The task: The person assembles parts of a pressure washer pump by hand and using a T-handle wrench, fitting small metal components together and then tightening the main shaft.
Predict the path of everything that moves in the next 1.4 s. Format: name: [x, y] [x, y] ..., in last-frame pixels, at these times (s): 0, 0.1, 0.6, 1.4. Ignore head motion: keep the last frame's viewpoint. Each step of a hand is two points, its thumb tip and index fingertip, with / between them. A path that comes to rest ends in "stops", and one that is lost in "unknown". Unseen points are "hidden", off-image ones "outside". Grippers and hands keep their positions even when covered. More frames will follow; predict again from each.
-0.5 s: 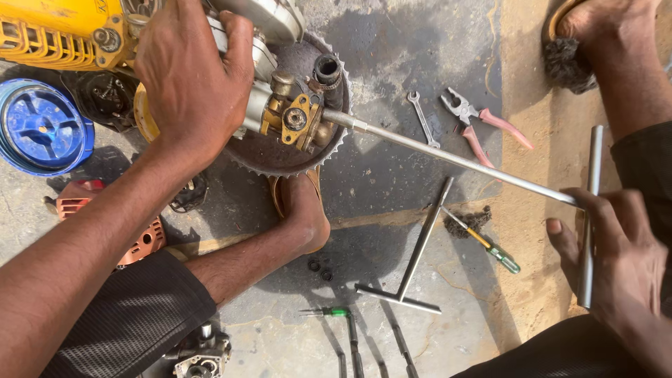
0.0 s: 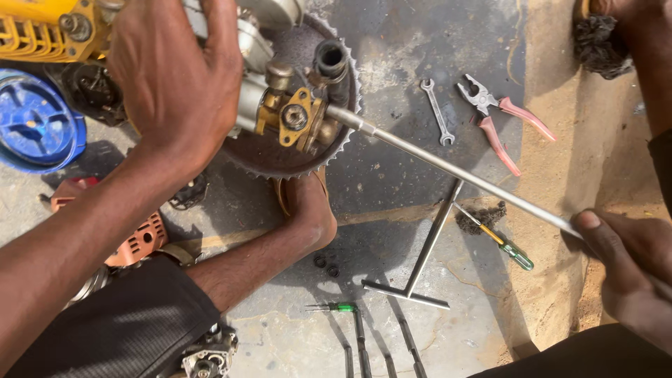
long T-handle socket wrench: [472, 180] [478, 181] [492, 166] [473, 168]
left hand: [219, 2]/[197, 12] outside/[200, 4] [214, 11]/outside [240, 16]/[211, 28]
right hand: [578, 224]/[577, 231] [583, 205]/[586, 228] [629, 189]/[665, 192] [565, 199]/[561, 212]

